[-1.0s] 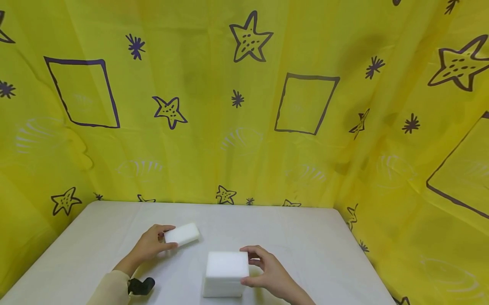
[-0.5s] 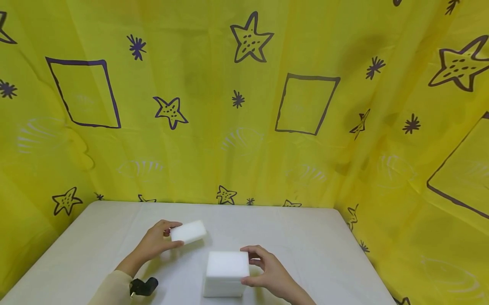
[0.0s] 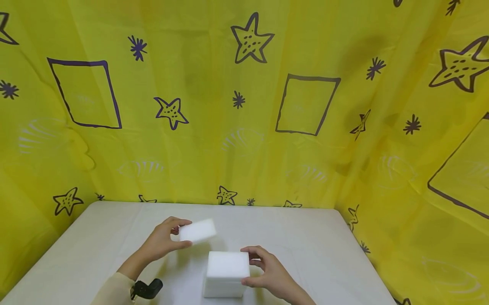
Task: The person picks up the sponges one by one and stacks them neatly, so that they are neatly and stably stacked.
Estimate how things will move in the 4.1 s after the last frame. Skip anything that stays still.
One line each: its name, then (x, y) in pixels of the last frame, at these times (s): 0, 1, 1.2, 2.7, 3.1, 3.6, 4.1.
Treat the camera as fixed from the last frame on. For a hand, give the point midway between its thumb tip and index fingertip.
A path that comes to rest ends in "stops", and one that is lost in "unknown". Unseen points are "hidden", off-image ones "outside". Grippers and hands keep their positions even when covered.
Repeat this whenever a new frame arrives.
white rectangular sponge: (198, 231) (214, 243) (217, 246) (229, 262) stops
left hand: (195, 234) (210, 244) (213, 248) (225, 261) stops

